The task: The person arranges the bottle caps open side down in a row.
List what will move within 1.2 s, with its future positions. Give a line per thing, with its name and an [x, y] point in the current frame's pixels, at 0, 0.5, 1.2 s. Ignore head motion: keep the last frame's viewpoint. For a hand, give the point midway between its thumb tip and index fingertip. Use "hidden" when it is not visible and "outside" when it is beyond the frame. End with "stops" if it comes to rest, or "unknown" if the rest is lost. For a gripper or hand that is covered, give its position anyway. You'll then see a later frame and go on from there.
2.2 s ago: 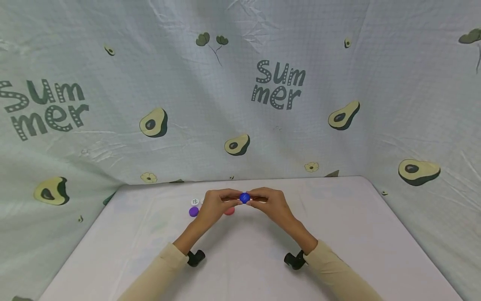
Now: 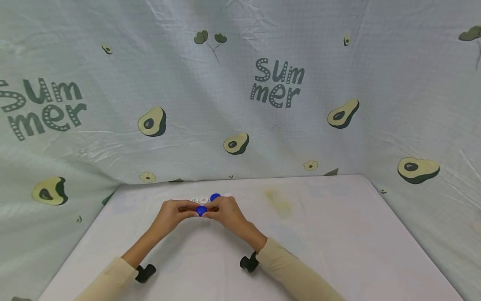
small blue bottle cap: [201, 211] [195, 216] [191, 222]
left hand: [196, 211] [189, 215] [187, 221]
right hand: [200, 211] [194, 217] [190, 224]

